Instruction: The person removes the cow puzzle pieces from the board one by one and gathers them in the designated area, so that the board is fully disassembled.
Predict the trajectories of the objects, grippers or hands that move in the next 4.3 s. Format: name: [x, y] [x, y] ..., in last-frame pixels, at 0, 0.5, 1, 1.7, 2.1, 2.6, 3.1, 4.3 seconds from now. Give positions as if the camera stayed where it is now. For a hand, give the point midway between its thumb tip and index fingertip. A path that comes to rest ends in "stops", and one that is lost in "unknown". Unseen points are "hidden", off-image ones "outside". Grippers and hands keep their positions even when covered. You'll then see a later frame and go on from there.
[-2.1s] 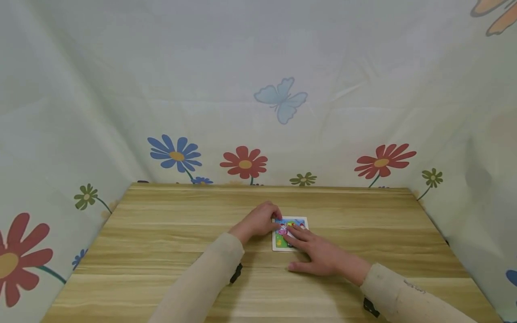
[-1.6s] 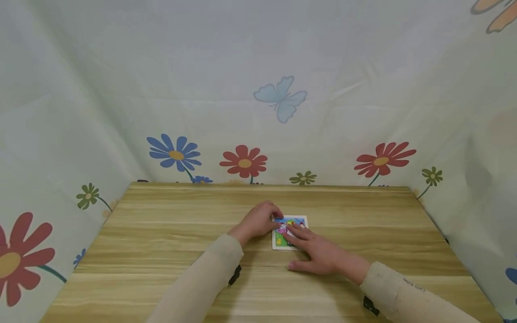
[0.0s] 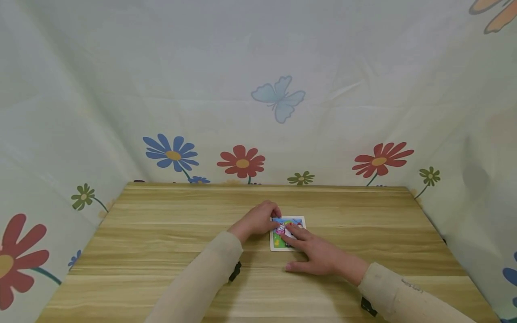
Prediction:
blue cow-head puzzle piece: [278, 222] [278, 221] [279, 221] [278, 219] [265, 215] [243, 216] [229, 219] [210, 223]
left hand: [274, 219] [274, 218] [272, 217] [272, 213] [261, 209] [238, 209] [226, 212] [208, 216]

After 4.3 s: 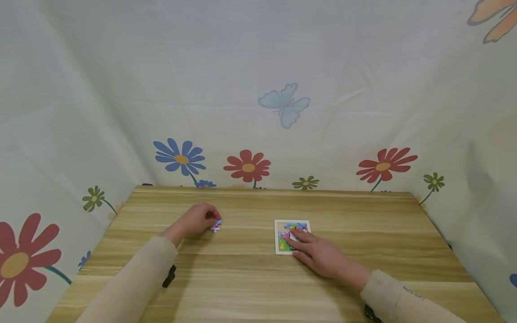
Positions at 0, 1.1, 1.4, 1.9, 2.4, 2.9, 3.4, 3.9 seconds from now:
left hand: [214, 219] [211, 221] [211, 221] [213, 218] [239, 212] [270, 219] [279, 223] [283, 223]

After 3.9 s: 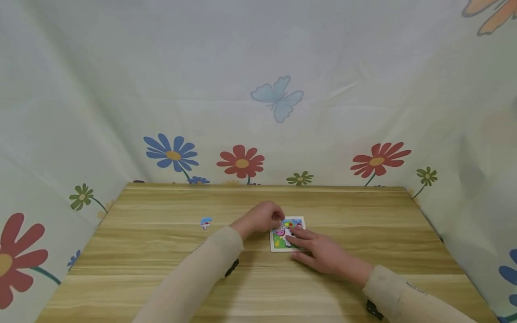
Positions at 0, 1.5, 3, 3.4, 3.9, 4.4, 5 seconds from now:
yellow and red patterned puzzle piece: [288, 223] [287, 223] [288, 223] [286, 219] [272, 214] [247, 211] [229, 218]
left hand: [277, 220] [278, 219] [280, 218] [278, 213] [264, 210] [240, 207] [224, 213]

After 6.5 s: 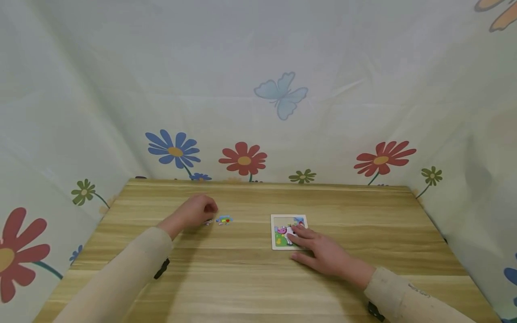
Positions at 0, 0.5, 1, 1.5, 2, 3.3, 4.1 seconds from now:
left hand: [212, 212] [213, 212] [218, 217] [219, 218] [220, 217] [272, 214] [286, 217]

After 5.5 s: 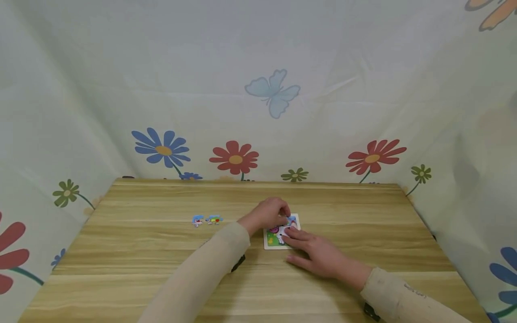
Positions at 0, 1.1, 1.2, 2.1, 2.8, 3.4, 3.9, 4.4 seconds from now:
blue and purple corner puzzle piece: [292, 221] [292, 220] [292, 220] [289, 216] [255, 212] [238, 216] [232, 219] [231, 220]
left hand: [282, 218] [286, 216] [286, 216] [281, 210] [250, 206] [232, 210] [228, 213] [228, 215]

